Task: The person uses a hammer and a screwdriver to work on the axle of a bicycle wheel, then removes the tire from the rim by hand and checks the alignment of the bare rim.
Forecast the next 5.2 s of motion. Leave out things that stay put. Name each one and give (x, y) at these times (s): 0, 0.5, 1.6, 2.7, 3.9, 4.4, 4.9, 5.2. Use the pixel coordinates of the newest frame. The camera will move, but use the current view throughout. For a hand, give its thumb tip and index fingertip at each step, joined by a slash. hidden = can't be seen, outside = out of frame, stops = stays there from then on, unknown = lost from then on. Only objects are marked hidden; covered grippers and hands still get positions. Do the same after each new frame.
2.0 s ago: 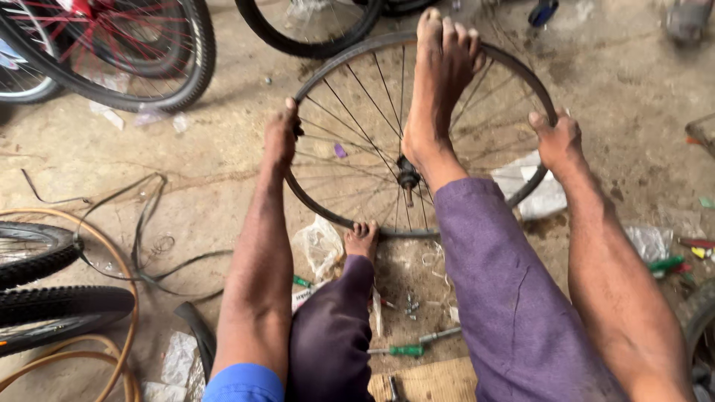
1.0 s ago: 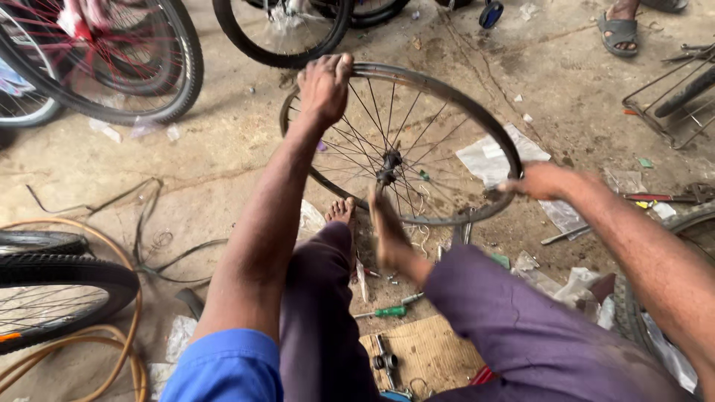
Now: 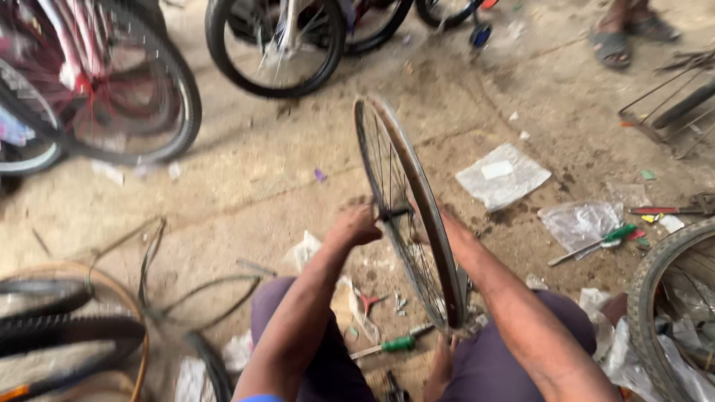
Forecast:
bare spoked bicycle wheel: (402, 211) (403, 214) (412, 219) (413, 220) (416, 220) (421, 222) (402, 211) (395, 216)
left hand: (375, 223)/(372, 186) (402, 222)/(379, 211) (379, 205)/(383, 202) (381, 205)/(383, 198) (398, 208)/(392, 200) (406, 216)/(400, 196) (403, 231)/(389, 192) (397, 232)/(382, 202)
right hand: (425, 228)/(422, 202) (415, 215)/(418, 220) (425, 204)/(431, 204) (433, 217)/(436, 221) (433, 212)/(437, 223) (434, 215)/(435, 223) (423, 210)/(425, 205) (415, 216)/(417, 207)

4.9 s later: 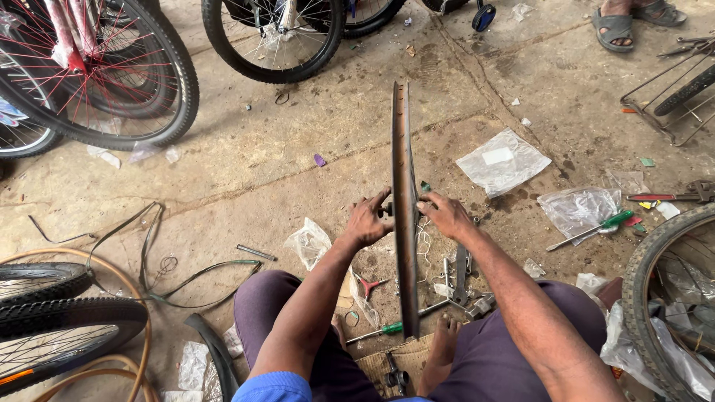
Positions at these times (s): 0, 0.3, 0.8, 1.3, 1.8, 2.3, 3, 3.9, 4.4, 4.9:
bare spoked bicycle wheel: (403, 209) (397, 213) (397, 219) (392, 202) (416, 183) (410, 186) (414, 178) (405, 175) (410, 168) (402, 169)
left hand: (406, 229)/(390, 190) (399, 230)/(383, 199) (403, 246)/(387, 229) (404, 222)/(384, 216) (302, 162)/(297, 163) (293, 125)/(304, 151) (298, 118)/(308, 139) (295, 114)/(311, 134) (298, 115)/(314, 135) (289, 123)/(304, 139)
right hand: (424, 207)/(426, 202) (417, 213)/(418, 204) (418, 228)/(415, 205) (453, 209)/(440, 199) (529, 151)/(531, 136) (531, 163)/(529, 154) (538, 137)/(547, 120) (522, 135)/(534, 131) (520, 120)/(526, 127) (508, 120)/(520, 121)

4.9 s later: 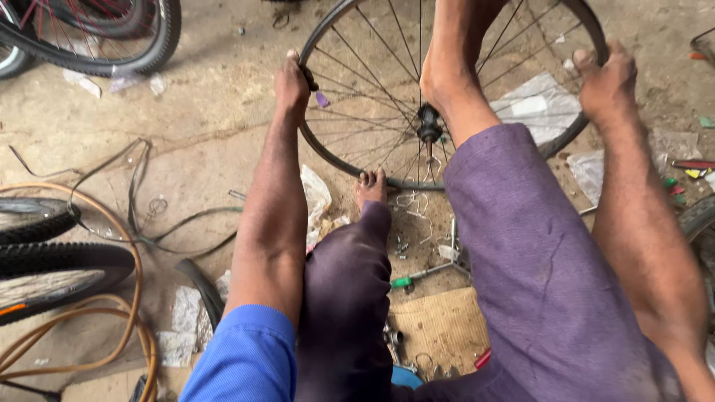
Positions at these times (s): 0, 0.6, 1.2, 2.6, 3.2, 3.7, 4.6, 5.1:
bare spoked bicycle wheel: (428, 118) (427, 121) (429, 114) (400, 140) (407, 171) (399, 167) (403, 167) (405, 168)
left hand: (288, 52)/(307, 75) (285, 56)/(304, 78) (285, 55)/(305, 75) (404, 171)/(371, 127) (377, 151)/(368, 159) (362, 156)/(368, 143) stops
right hand: (576, 57)/(592, 58) (573, 41)/(587, 40) (574, 41)/(587, 45) (410, 171)/(425, 129) (425, 148)/(423, 164) (425, 146)/(425, 165) (424, 150)/(434, 155) (426, 154)/(429, 169)

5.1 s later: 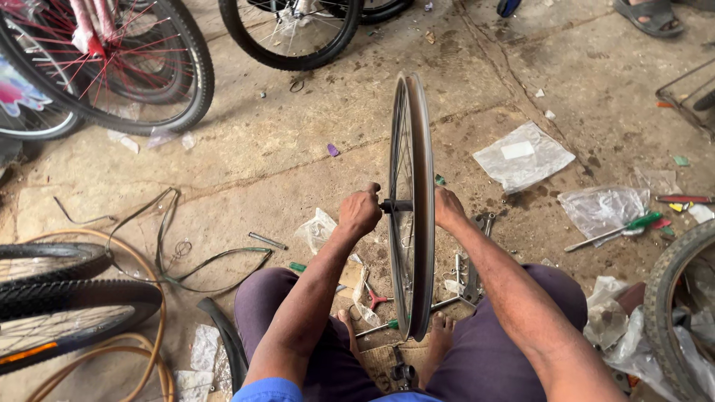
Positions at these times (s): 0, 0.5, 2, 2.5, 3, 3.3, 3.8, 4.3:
bare spoked bicycle wheel: (407, 205) (406, 207) (411, 207) (406, 205) (403, 188) (423, 192) (415, 193) (413, 178)
left hand: (368, 198)/(375, 187) (370, 197)/(374, 188) (407, 232)/(388, 214) (404, 230)/(387, 211) (378, 212)/(358, 198) (290, 135)/(281, 135) (293, 125)/(310, 150) (305, 104)/(314, 136)
right hand: (425, 195)/(428, 207) (426, 200)/(429, 191) (425, 198)/(437, 184) (424, 194)/(427, 189) (490, 196)/(495, 183) (553, 157)/(550, 151) (554, 156)/(550, 152) (539, 145)/(541, 135)

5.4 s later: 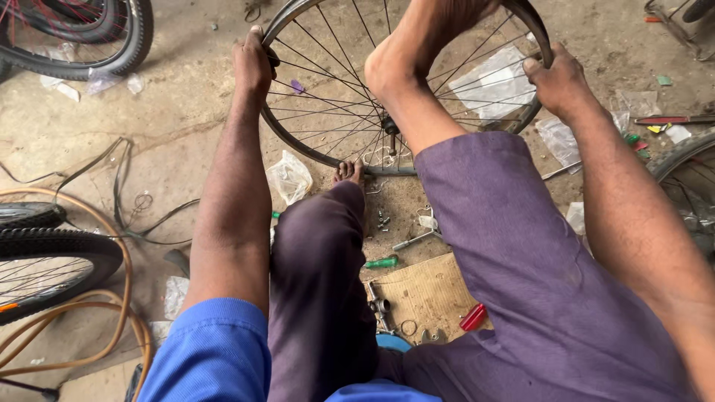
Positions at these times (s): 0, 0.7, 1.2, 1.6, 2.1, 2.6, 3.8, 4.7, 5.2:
bare spoked bicycle wheel: (391, 115) (396, 100) (394, 106) (386, 100) (386, 162) (388, 161) (402, 163) (395, 155) (397, 159)
left hand: (251, 27)/(272, 56) (247, 42)/(268, 64) (252, 53)/(273, 78) (231, 38)/(257, 55) (274, 23)/(279, 25) (372, 174)/(367, 148) (364, 158)/(369, 145) (362, 151)/(368, 134) (357, 149)/(365, 134)
right hand: (527, 61)/(540, 57) (546, 10)/(532, 26) outside/(523, 18) (547, 12)/(527, 37) (488, 168)/(479, 173) (413, 188)/(405, 148) (426, 139)/(424, 154) (428, 141)/(432, 124) (421, 129)/(431, 126)

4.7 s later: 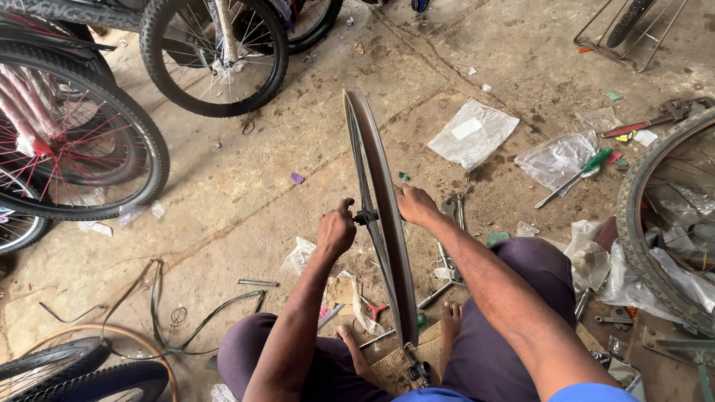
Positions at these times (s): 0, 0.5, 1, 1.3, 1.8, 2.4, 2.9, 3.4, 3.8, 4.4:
left hand: (347, 213)/(350, 200) (343, 213)/(348, 200) (342, 218)/(349, 203) (340, 218)/(348, 203) (342, 219)/(349, 204) (344, 222)/(348, 203) (344, 219)/(350, 203) (342, 220)/(349, 202) (372, 219)/(359, 207) (379, 234)/(361, 206)
right hand: (403, 197)/(404, 183) (393, 187)/(402, 184) (399, 192)/(406, 191) (392, 192)/(404, 183) (397, 198)/(405, 192) (402, 204)/(408, 208) (402, 203)/(405, 203) (400, 193)/(413, 191) (405, 194)/(414, 205) (403, 213)/(409, 208)

